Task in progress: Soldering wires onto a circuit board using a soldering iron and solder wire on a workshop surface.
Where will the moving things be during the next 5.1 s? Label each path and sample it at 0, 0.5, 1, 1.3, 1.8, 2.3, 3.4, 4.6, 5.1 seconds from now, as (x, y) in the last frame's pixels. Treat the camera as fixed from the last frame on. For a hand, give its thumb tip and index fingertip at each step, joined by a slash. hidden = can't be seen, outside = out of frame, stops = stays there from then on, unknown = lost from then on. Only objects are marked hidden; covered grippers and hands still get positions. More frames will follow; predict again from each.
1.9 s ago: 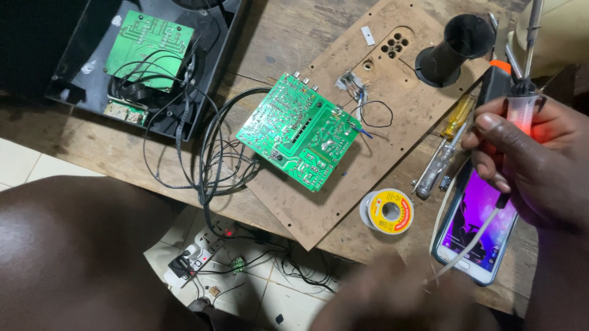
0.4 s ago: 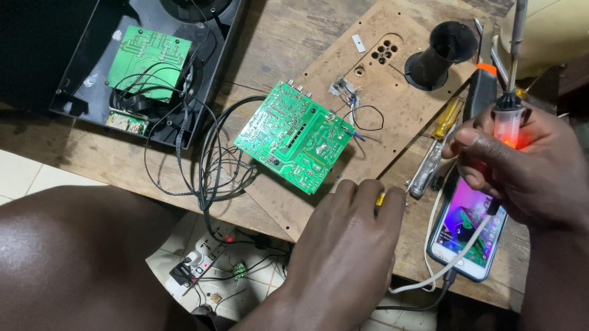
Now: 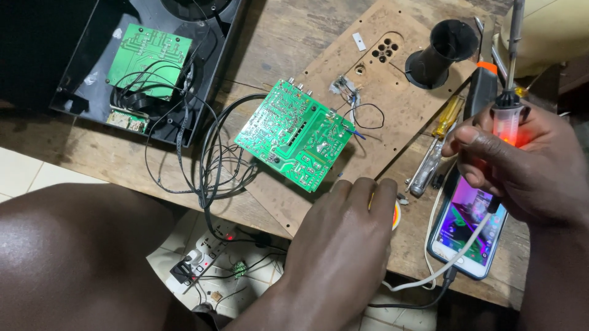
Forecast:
soldering iron with glowing red handle: (507, 109) (503, 123) (472, 136) (527, 132) (580, 144) (523, 137) (458, 141) (421, 165) (449, 144)
solder wire spool with yellow label: (391, 213) (394, 200) (402, 209) (390, 213) (393, 224) (389, 232) hidden (379, 224) (376, 218)
left hand: (378, 235)/(385, 194) (390, 234)/(397, 168) (404, 239)/(404, 169) (418, 235)/(392, 183) (416, 241)/(372, 216) (406, 238)/(379, 218) (400, 234)/(381, 205) (395, 241)/(370, 209) (381, 245)/(384, 236)
right hand: (467, 133)/(477, 137) (463, 164)/(476, 156) (434, 185)/(455, 163) (475, 187)/(505, 162) (510, 207)/(542, 171) (468, 187)/(502, 163) (428, 186)/(447, 175) (415, 214)/(419, 201) (426, 197)/(441, 180)

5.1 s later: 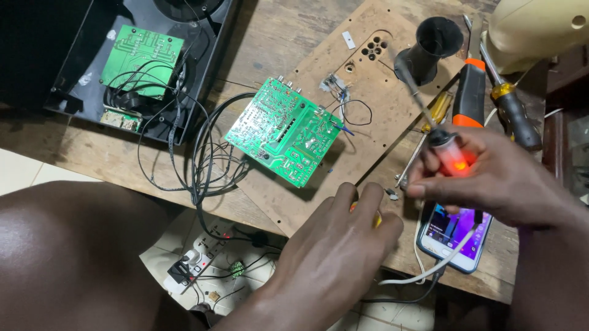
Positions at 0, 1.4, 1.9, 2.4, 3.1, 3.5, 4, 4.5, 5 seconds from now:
soldering iron with glowing red handle: (442, 143) (484, 120) (467, 117) (411, 112) (383, 116) (383, 111) (418, 111) (461, 149) (452, 190)
solder wire spool with yellow label: (370, 217) (353, 223) stops
green circuit board with RCA jacks: (283, 131) (283, 131) (283, 131) (283, 131) (295, 117) (301, 110) (299, 111) (295, 118) (295, 120)
right hand: (420, 196)/(435, 179) (452, 153)/(453, 155) (433, 147)/(441, 148) (368, 149)/(386, 140) (349, 144)/(363, 139) (349, 141)/(364, 137) (396, 127)/(389, 130) (460, 172)/(440, 155) (447, 221)/(459, 202)

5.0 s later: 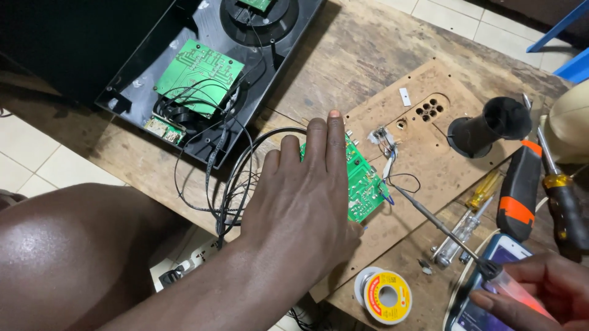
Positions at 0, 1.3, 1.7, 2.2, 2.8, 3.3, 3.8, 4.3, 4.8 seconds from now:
soldering iron with glowing red handle: (492, 273) (471, 277) (468, 277) (493, 270) (488, 270) (477, 263) (475, 261) (472, 262) (470, 261)
green circuit board with RCA jacks: (353, 179) (357, 177) (359, 178) (361, 178) (367, 175) (366, 179) stops
left hand: (353, 225)/(328, 117) (357, 223)/(325, 124) (359, 223)/(325, 124) (360, 224)/(325, 122) (346, 217)/(346, 116) (366, 214)/(359, 114) (373, 219)/(365, 116) (337, 202)/(368, 119) (323, 195)/(370, 119)
right hand: (482, 306)/(499, 288) (457, 301)/(485, 294) (456, 302)/(479, 291) (494, 288)/(496, 270) (507, 266)/(479, 287) (488, 265)/(470, 299) (488, 257)/(470, 286) (485, 260)/(465, 279) (480, 258)/(470, 285)

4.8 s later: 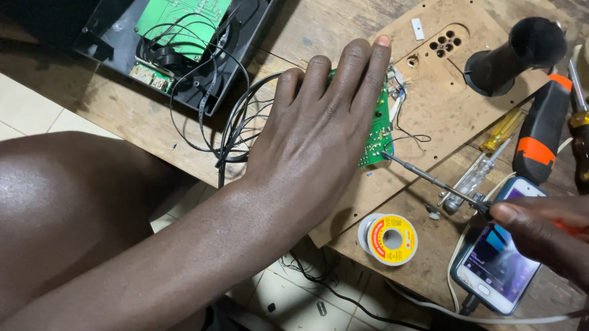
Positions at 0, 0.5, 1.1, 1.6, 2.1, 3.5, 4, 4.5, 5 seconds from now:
soldering iron with glowing red handle: (486, 210) (482, 202) (480, 200) (509, 177) (472, 121) (509, 100) (509, 104) stops
green circuit board with RCA jacks: (375, 127) (376, 126) (374, 126) (365, 122) (364, 113) (373, 112) (378, 111) stops
thin blue wire: (393, 147) (393, 147) (393, 147) (393, 147) (393, 147) (429, 123) hidden hidden hidden
left hand: (322, 142)/(374, 41) (328, 134)/(380, 44) (323, 132)/(377, 44) (334, 162)/(355, 45) (344, 161)/(355, 47) (385, 152)/(344, 91) (393, 150)/(346, 97) (392, 149)/(347, 98) (387, 154)/(359, 120)
right hand: (499, 205)/(484, 234) (496, 199)/(481, 227) (491, 198)/(481, 213) (521, 183)/(491, 201) (412, 159)/(443, 167) (425, 143)/(464, 141) (420, 139)/(461, 140) (425, 135)/(463, 140) (424, 140)/(466, 146)

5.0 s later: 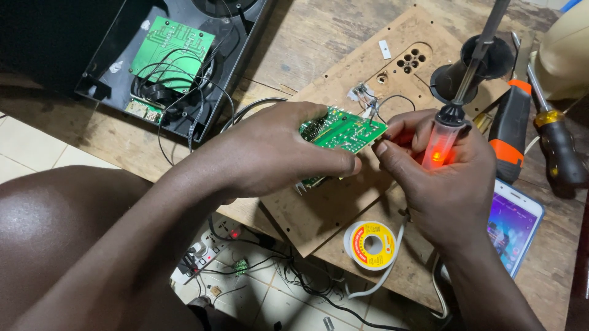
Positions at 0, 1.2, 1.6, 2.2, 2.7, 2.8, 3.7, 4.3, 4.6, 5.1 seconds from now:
soldering iron with glowing red handle: (449, 121) (451, 126) (450, 125) (447, 127) (489, 156) (469, 154) (427, 134) (431, 132) (417, 137) (425, 131)
green circuit board with RCA jacks: (339, 132) (340, 136) (341, 136) (334, 134) (338, 132) (337, 129) (335, 125) (337, 128) (335, 122) (327, 120)
thin blue wire: hidden hidden hidden (376, 148) (376, 151) (376, 151) (368, 158) (370, 149) (367, 152) (369, 159)
left hand: (345, 169)/(327, 141) (346, 176)/(318, 123) (345, 175)/(319, 126) (342, 179)/(315, 118) (342, 178)/(321, 90) (339, 172)/(320, 87) (337, 177)/(329, 91) (321, 174)/(329, 87) (325, 182)/(329, 93) (326, 168)/(329, 130)
right hand: (385, 154)/(418, 158) (386, 154)/(421, 163) (386, 154)/(419, 162) (389, 159)/(418, 168) (430, 188)/(459, 198) (415, 187)/(441, 192) (378, 161)/(407, 160) (377, 160)/(400, 143) (378, 165)/(391, 152) (379, 162)/(400, 151)

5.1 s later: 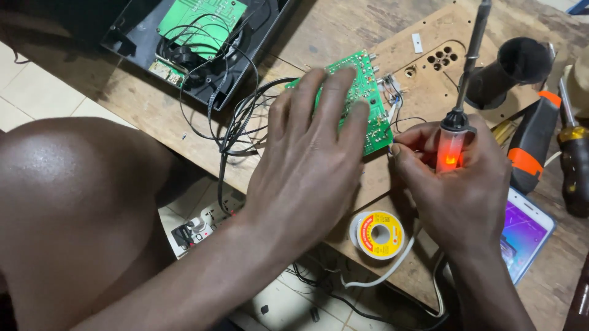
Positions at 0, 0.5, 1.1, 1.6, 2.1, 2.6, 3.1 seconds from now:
soldering iron with glowing red handle: (454, 127) (452, 127) (441, 135) (439, 134) (451, 129) (452, 130) (448, 135)
green circuit board with RCA jacks: (354, 101) (340, 96) (342, 112) stops
left hand: (346, 152)/(355, 113) (360, 156)/(358, 152) (369, 186)/(372, 167) (367, 188)/(370, 154) (358, 192)/(367, 139) (355, 196)/(369, 140) (355, 192)/(360, 160)
right hand: (399, 153)/(423, 144) (402, 154)/(421, 147) (396, 157)/(410, 148) (393, 159)/(413, 147) stops

